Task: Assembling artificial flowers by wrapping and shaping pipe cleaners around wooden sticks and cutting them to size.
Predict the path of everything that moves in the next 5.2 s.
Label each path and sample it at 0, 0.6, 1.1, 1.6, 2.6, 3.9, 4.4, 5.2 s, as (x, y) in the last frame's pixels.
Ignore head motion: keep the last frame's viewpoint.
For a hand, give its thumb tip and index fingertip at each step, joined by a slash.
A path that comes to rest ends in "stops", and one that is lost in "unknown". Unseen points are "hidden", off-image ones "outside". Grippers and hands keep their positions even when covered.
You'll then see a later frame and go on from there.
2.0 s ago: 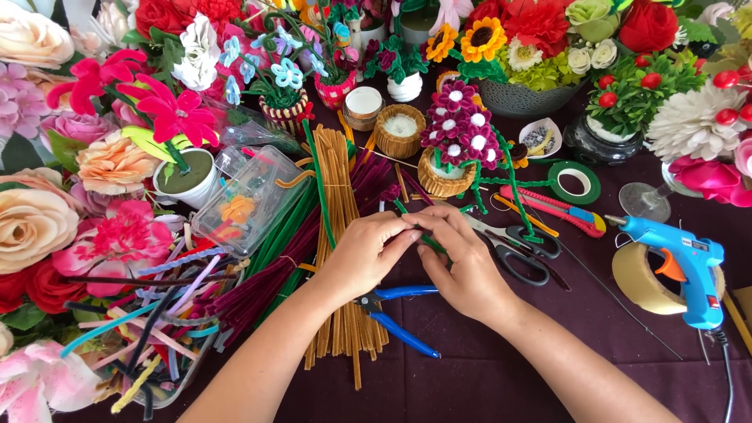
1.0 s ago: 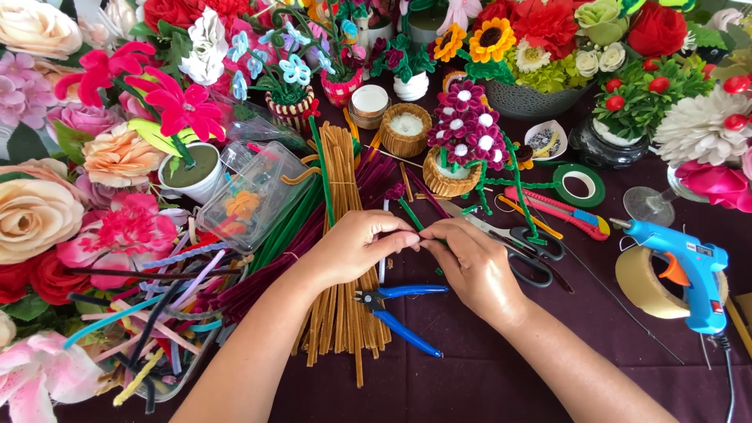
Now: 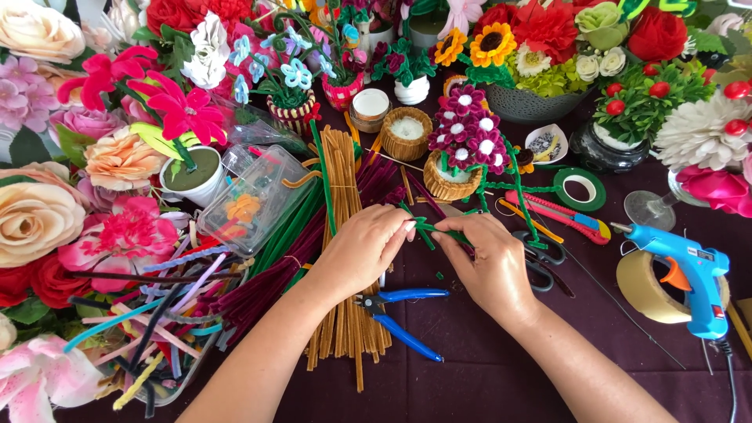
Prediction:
magenta pipe cleaner bunch with green stem: (428, 228) (431, 239) (432, 230) (427, 249) (427, 243) (433, 239) (428, 244) (403, 211)
left hand: (411, 226)/(410, 235) (418, 240)/(421, 265) (426, 234)/(427, 252) (421, 252)/(415, 283) (419, 245)/(423, 264) (425, 238)/(422, 267) (418, 240)/(428, 226) (407, 206)/(414, 210)
right hand: (438, 232)/(435, 226) (437, 238)/(430, 231) (432, 228)/(430, 237) (432, 251)/(431, 251) (440, 236)/(437, 236) (447, 235)/(440, 234) (441, 242)/(434, 242) (417, 244)/(415, 244)

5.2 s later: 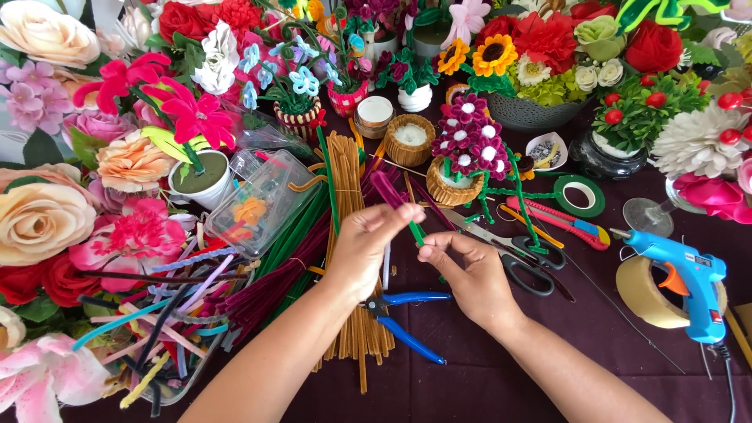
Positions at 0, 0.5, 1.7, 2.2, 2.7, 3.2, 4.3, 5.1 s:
magenta pipe cleaner bunch with green stem: (408, 215) (405, 214) (423, 206) (427, 207) (418, 204) (417, 213) (414, 211) (422, 221)
left hand: (413, 210)/(418, 214) (415, 213)/(414, 215) (425, 221)/(430, 219) (430, 220)/(434, 221) (417, 213)/(420, 215) (417, 218)/(417, 222) (417, 218)/(412, 222) (419, 224)/(418, 227)
right hand: (421, 247)/(419, 248) (418, 249)/(416, 239) (434, 206)/(437, 203) (441, 211)/(440, 208) (432, 221)/(426, 223) (433, 229)/(432, 229) (423, 236)/(428, 239) (426, 230)/(424, 207)

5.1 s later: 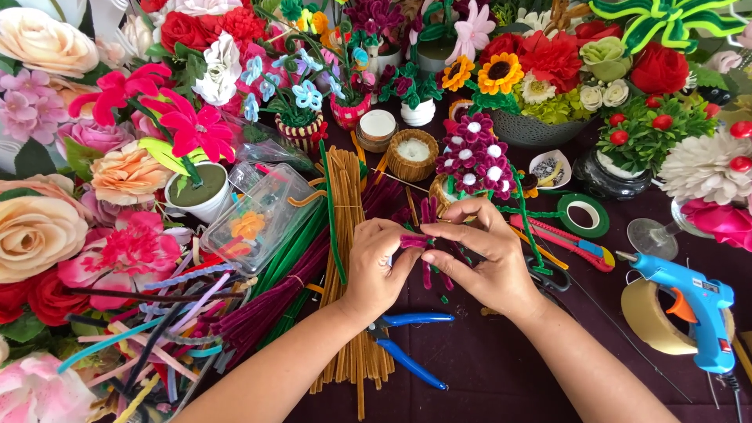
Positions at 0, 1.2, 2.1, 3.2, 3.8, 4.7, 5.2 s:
magenta pipe cleaner bunch with green stem: (423, 241) (437, 255) (426, 246) (414, 233) (410, 223) (405, 223) (431, 250)
left hand: (420, 243)/(419, 246) (438, 261)/(431, 263) (430, 248)/(424, 254) (425, 246)/(429, 232) (411, 230)/(414, 223) (400, 225)/(401, 221) (443, 252)/(444, 252)
right hand: (427, 252)/(426, 228) (443, 256)/(438, 258) (438, 238)/(422, 242) (422, 254)/(424, 235) (435, 239)/(445, 223) (408, 254)/(405, 266) (430, 244)/(428, 222)

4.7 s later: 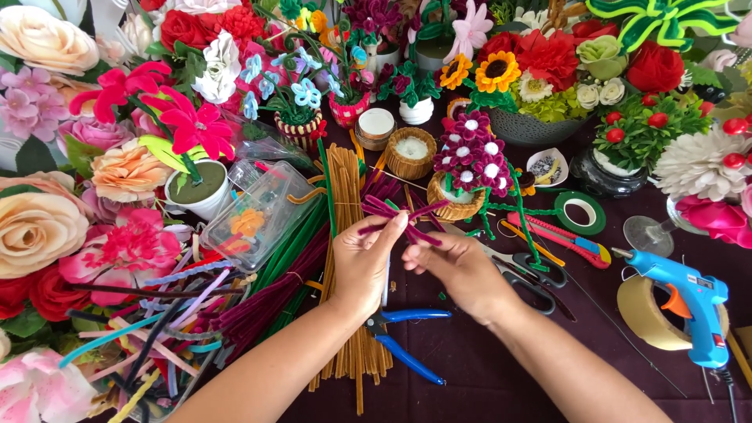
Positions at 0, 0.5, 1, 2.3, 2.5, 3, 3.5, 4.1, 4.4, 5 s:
magenta pipe cleaner bunch with green stem: (405, 220) (432, 245) (422, 228) (406, 218) (402, 214) (401, 212) (400, 213) (407, 219) stops
left hand: (401, 221)/(402, 217) (443, 248)/(444, 247) (424, 229)/(427, 221) (410, 220)/(406, 220) (402, 212)/(398, 214) (402, 216)/(398, 203) (400, 219)/(396, 212) (409, 226)/(406, 215) (411, 223)/(404, 212) (418, 225)/(413, 211)
right hand: (408, 250)/(405, 262) (430, 240)/(428, 218) (434, 234)/(437, 198) (407, 254)/(405, 261) (426, 235)/(421, 242) (411, 271)/(411, 270) (402, 263)/(398, 263) (407, 243)/(401, 253) (420, 235)/(428, 215) (442, 225)/(446, 217)

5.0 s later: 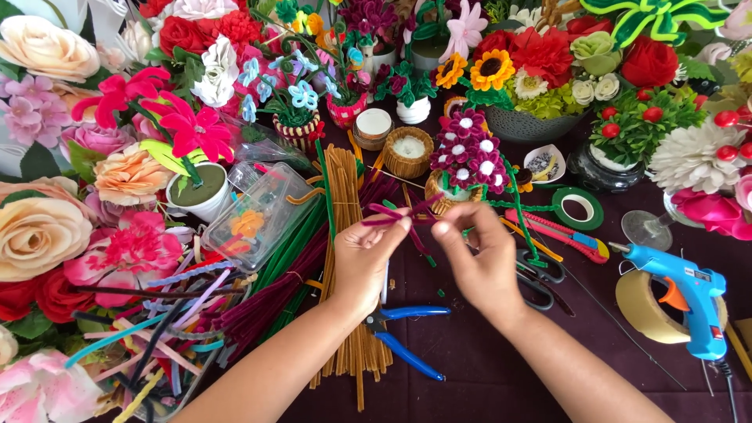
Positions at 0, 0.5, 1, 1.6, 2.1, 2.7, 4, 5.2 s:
magenta pipe cleaner bunch with green stem: (408, 217) (422, 235) (428, 244) (407, 217) (397, 215) (421, 229) (409, 232) (410, 234)
left hand: (414, 223)/(408, 210) (431, 242)/(431, 232) (437, 253)/(438, 241) (406, 219)/(405, 210) (403, 216)/(400, 210) (430, 236)/(426, 237) (413, 234)/(411, 240) (412, 230)/(409, 237)
right hand: (437, 223)/(441, 215) (437, 223)/(442, 210) (430, 230)/(426, 226) (427, 234)/(442, 224) (404, 244)/(400, 282) (441, 220)/(435, 208) (440, 244)/(428, 229) (440, 247)/(418, 239)

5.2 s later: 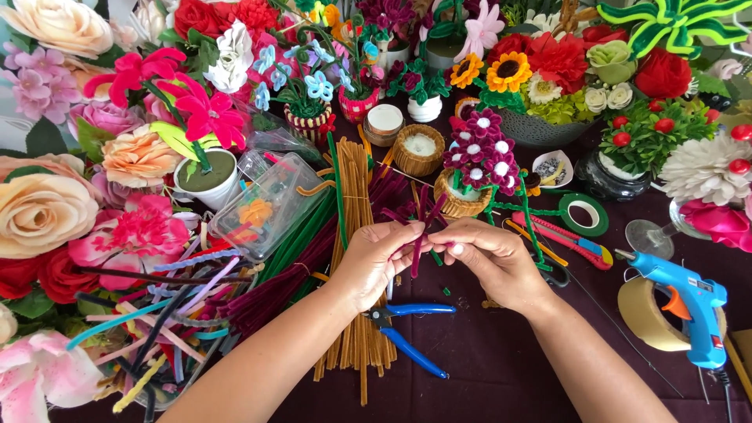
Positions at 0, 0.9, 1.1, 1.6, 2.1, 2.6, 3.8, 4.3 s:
magenta pipe cleaner bunch with green stem: (422, 230) (416, 223) (421, 227) (424, 229) (426, 231) (433, 237) (438, 235) (428, 231)
left hand: (423, 227)/(421, 234) (412, 219)/(411, 226) (423, 228)/(420, 234) (426, 230)/(425, 236) (426, 233)/(427, 239) (436, 244)/(435, 237) (430, 242)/(438, 236) (424, 242)/(429, 237)
right hand: (453, 244)/(431, 236) (451, 238)/(430, 214) (449, 249)/(429, 239) (442, 251)/(430, 247) (434, 253)/(436, 248) (439, 253)/(442, 246) (431, 245)/(431, 236) (444, 244)/(445, 224)

